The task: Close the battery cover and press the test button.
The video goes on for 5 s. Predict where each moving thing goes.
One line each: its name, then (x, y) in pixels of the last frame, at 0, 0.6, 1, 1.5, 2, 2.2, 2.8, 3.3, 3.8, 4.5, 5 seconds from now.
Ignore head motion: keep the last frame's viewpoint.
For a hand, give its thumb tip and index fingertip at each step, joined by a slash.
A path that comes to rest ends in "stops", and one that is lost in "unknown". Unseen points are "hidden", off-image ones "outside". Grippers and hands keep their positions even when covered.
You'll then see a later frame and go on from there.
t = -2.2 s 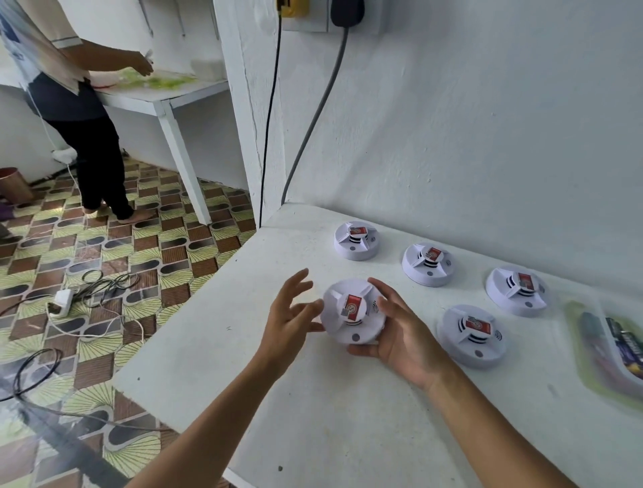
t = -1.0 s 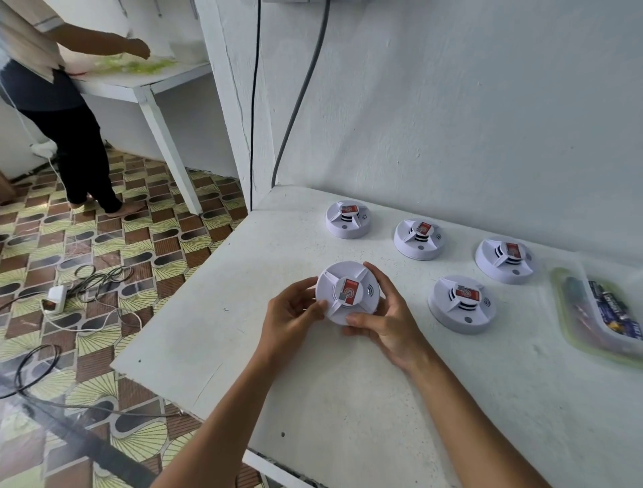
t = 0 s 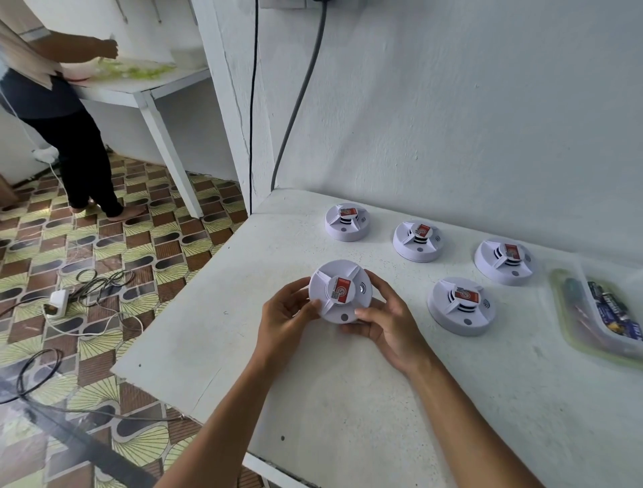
right hand: (354, 311)/(353, 274) (351, 315)/(351, 277) (340, 320)/(356, 271) (339, 322)/(353, 272) (339, 320)/(355, 271) (338, 320)/(355, 271) (339, 328)/(350, 273) (344, 324)/(355, 275) (345, 323)/(355, 275) (353, 313)/(352, 274) (346, 324)/(353, 277)

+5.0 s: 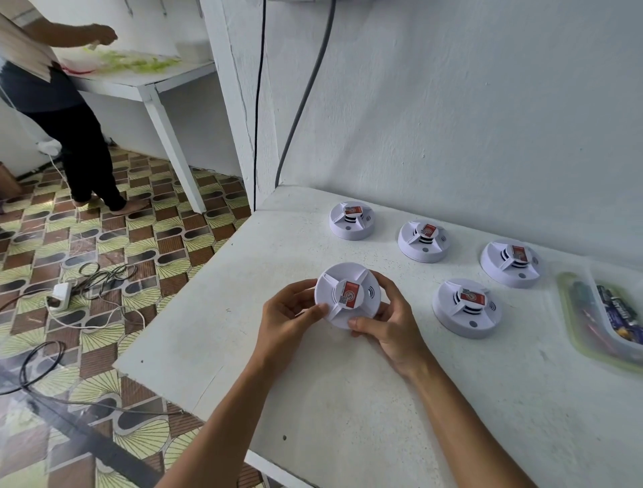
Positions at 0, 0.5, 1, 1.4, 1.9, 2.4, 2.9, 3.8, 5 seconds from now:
left hand: (326, 305)/(322, 284) (327, 305)/(322, 284) (329, 306)/(323, 285) (325, 303)/(321, 282) (323, 302)/(322, 282) (323, 299)/(322, 281) (324, 299)/(323, 282) (323, 301)/(321, 283) (310, 296)/(315, 285)
right hand: (350, 324)/(357, 277) (350, 323)/(358, 277) (350, 324)/(358, 277) (385, 277)/(355, 271) (377, 284)/(355, 273) (379, 285)/(356, 273) (379, 284)/(357, 273) (375, 285)/(357, 273) (363, 291)/(357, 277)

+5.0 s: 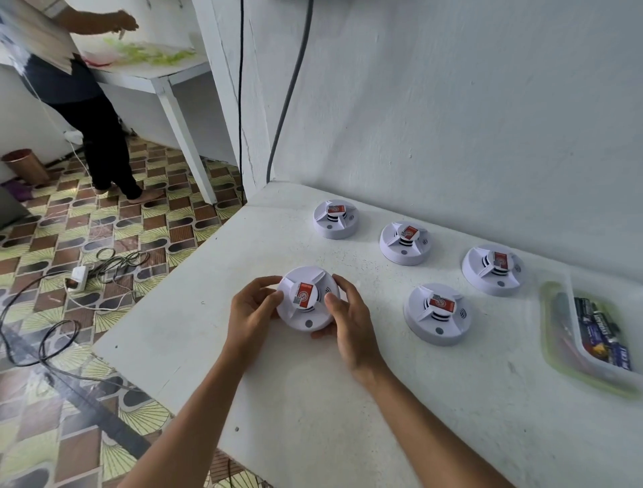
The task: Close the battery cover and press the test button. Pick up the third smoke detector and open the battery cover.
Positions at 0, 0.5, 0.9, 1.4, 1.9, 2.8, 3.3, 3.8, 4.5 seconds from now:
white round smoke detector: (307, 298) (309, 297) (310, 297) (316, 295) (338, 275) stops
left hand: (278, 294)/(286, 283) (281, 292)/(286, 281) (283, 295)/(288, 283) (301, 312)/(296, 271) (342, 304)/(345, 254) (356, 297)/(348, 252) (345, 271)/(341, 233) (356, 227)/(346, 201) (325, 184)/(356, 199)
right hand: (326, 292)/(323, 277) (329, 291)/(323, 275) (334, 288)/(325, 276) (337, 296)/(334, 282) (383, 281)/(387, 261) (402, 319)/(430, 279) (402, 307)/(424, 275) (349, 228)/(354, 208) (323, 218)/(354, 199)

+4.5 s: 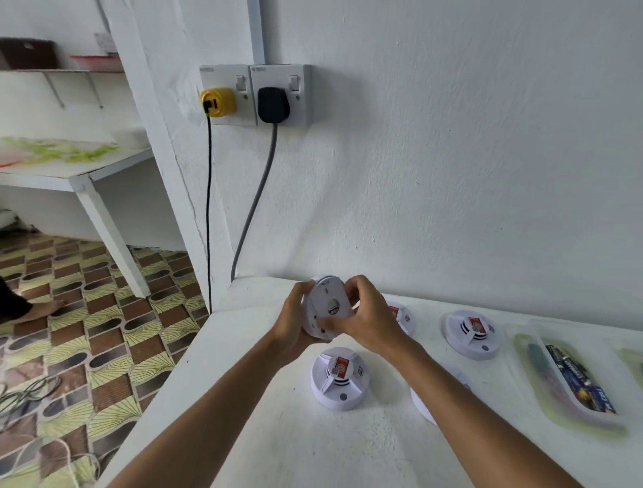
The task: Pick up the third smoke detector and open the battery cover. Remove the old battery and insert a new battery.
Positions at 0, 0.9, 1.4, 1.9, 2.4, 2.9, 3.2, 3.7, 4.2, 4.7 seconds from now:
white round smoke detector: (325, 307) (303, 298) (601, 311) outside outside outside outside outside outside outside
flat white battery cover plate: (331, 306) (327, 322) stops
blue and yellow AA battery: hidden (316, 301) outside outside outside outside outside outside stops
blue and yellow AA battery: hidden (318, 308) (620, 325) outside outside outside outside outside outside outside
left hand: (311, 286)/(345, 296) (288, 284)/(311, 284) (594, 292)/(613, 292) outside outside outside outside outside outside outside
right hand: (318, 323)/(342, 296) (344, 309)/(339, 292) (630, 332)/(608, 294) outside outside outside outside outside outside outside

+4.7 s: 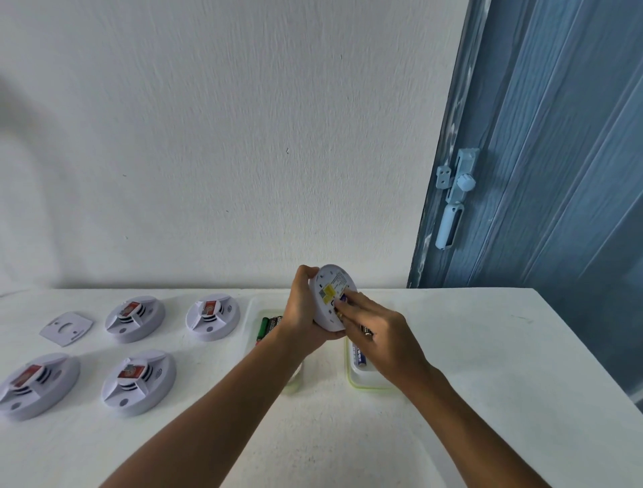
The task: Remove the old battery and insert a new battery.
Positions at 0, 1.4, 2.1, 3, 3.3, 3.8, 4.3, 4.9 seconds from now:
white round smoke detector: (333, 297) (235, 294) (211, 296) (206, 294) (207, 291) (212, 288) (208, 300) (204, 306)
blue and yellow AA battery: (342, 303) (371, 326) stops
blue and yellow AA battery: hidden hidden (249, 313) (228, 296) (226, 298) (232, 297) (222, 308) (218, 315)
left hand: (323, 276)/(349, 288) (218, 273)/(248, 273) (192, 278)/(224, 275) (190, 275)/(219, 273) (185, 273)/(219, 269) (190, 271)/(223, 267) (189, 283)/(219, 279) (189, 287)/(217, 285)
right hand: (342, 319)/(337, 300) (286, 338)/(286, 339) (253, 310)/(250, 300) (229, 280)/(231, 277) (232, 284)/(236, 278) (257, 299)/(239, 279) (273, 341)/(273, 334) (272, 350)/(267, 354)

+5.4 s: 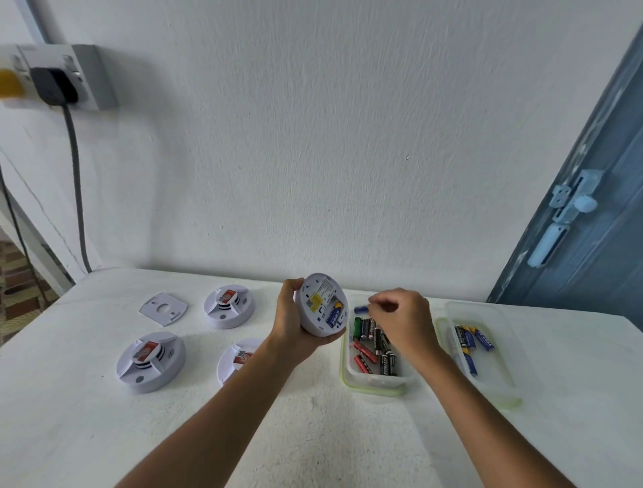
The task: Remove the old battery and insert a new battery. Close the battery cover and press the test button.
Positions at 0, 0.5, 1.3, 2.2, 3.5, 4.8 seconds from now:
white round smoke detector: (321, 304) (324, 295) (337, 292) (339, 304) (101, 293) (72, 316)
flat white battery cover plate: (164, 308) (164, 308) (164, 308) (164, 308) (164, 308) (68, 310)
blue and yellow AA battery: (335, 314) (335, 309) (353, 298) (346, 323) (118, 299) hidden
blue and yellow AA battery: (364, 309) (337, 301) (346, 294) (340, 314) (111, 294) hidden
left hand: (307, 283)/(333, 286) (309, 274)/(338, 277) (318, 269)/(354, 276) (324, 276)/(358, 293) (74, 279)/(123, 281) (48, 303)/(92, 299)
right hand: (373, 307)/(367, 306) (346, 307)/(344, 300) (330, 309)/(335, 289) (346, 305)/(338, 295) (166, 293)/(162, 286) (74, 319)/(68, 300)

